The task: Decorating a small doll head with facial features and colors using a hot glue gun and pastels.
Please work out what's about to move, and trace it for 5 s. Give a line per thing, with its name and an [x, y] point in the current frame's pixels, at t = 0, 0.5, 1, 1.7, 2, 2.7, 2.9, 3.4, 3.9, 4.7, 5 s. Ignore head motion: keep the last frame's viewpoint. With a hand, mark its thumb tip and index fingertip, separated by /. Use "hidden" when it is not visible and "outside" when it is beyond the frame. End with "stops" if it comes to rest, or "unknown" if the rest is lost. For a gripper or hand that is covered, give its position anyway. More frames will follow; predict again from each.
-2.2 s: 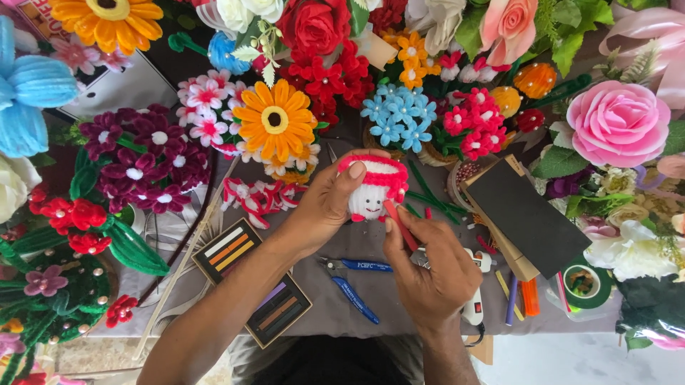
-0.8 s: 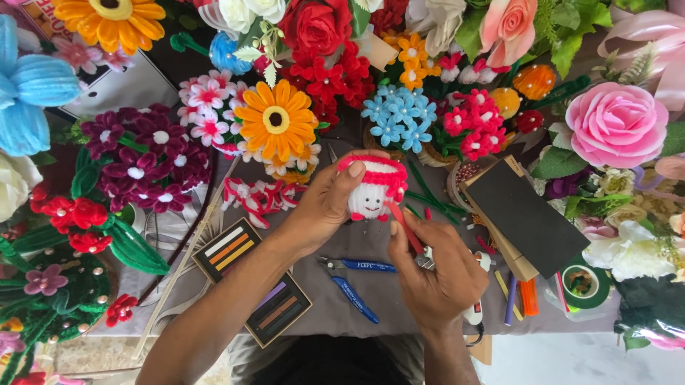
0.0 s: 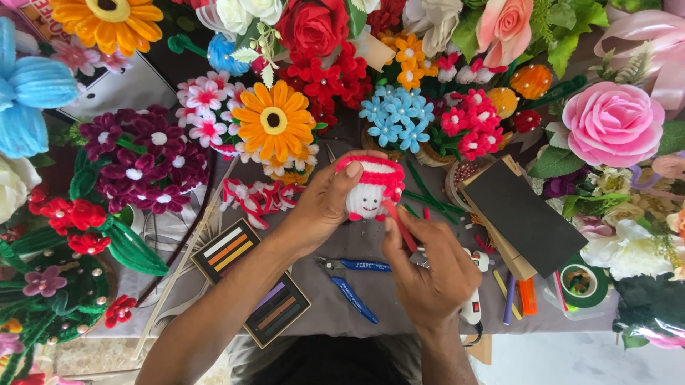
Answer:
red pastel stick: [401, 226] [400, 227] [401, 226] [409, 229] [398, 243] [379, 233] [378, 231] [378, 233] [379, 232] [403, 236] [395, 237]
left hand: [361, 163]/[389, 163] [359, 164]/[386, 162] [360, 165]/[389, 163] [346, 162]/[385, 160] [366, 175]/[389, 171] [360, 168]/[383, 175] [360, 167]/[383, 177] [361, 169]/[382, 172] [362, 168]/[381, 174] [350, 166]/[372, 140] [353, 173]/[378, 158]
right hand: [387, 221]/[401, 217] [386, 221]/[398, 220] [386, 221]/[401, 217] [397, 223]/[411, 220] [388, 236]/[405, 238] [369, 226]/[384, 231] [366, 226]/[382, 231] [364, 228]/[380, 230] [368, 226]/[383, 233] [392, 229]/[415, 230] [382, 229]/[404, 230]

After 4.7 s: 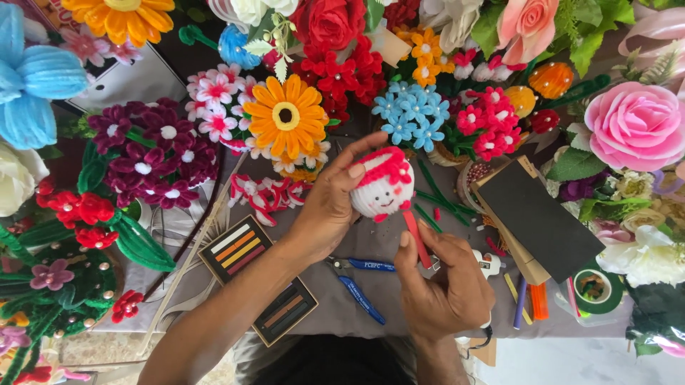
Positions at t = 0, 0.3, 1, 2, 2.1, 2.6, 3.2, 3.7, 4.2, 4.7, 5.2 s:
red pastel stick: [416, 237] [407, 238] [395, 227] stops
left hand: [363, 165]/[385, 138] [366, 172]/[390, 156] [370, 180]/[376, 148] stops
right hand: [405, 230]/[428, 232] [394, 230]/[417, 232] [382, 221]/[400, 221] [384, 220]/[401, 222] [380, 219]/[396, 220] [379, 219]/[395, 220] [381, 220]/[397, 223] [382, 218]/[399, 220] [381, 220]/[398, 221] [381, 219]/[400, 217] [381, 220]/[396, 222]

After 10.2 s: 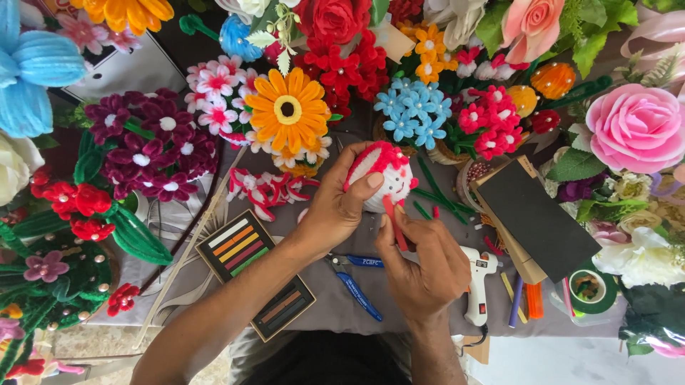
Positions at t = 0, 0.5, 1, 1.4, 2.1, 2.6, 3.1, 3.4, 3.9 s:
white and red pipe-cleaner doll head cup: [380, 176] [380, 176] [382, 191] [386, 199] [380, 198] [321, 229] [334, 232] stops
red pastel stick: [395, 224] [395, 223] [412, 245] [420, 251] [433, 253] [416, 297] [388, 292] [334, 290] [263, 306]
left hand: [378, 175]/[384, 150] [378, 174]/[383, 150] [376, 171]/[385, 155] [375, 175]/[398, 172] [382, 200]/[398, 171] [341, 264]/[329, 198] [337, 266]/[345, 208] [291, 264]/[280, 222] [226, 323]/[221, 323]
right hand: [384, 217]/[398, 222] [382, 217]/[397, 221] [399, 234]/[420, 241] [408, 240]/[428, 246] [421, 242]/[442, 247] [406, 292]/[416, 285] [382, 291]/[389, 281] [338, 296]/[338, 285] [279, 309]/[264, 302]

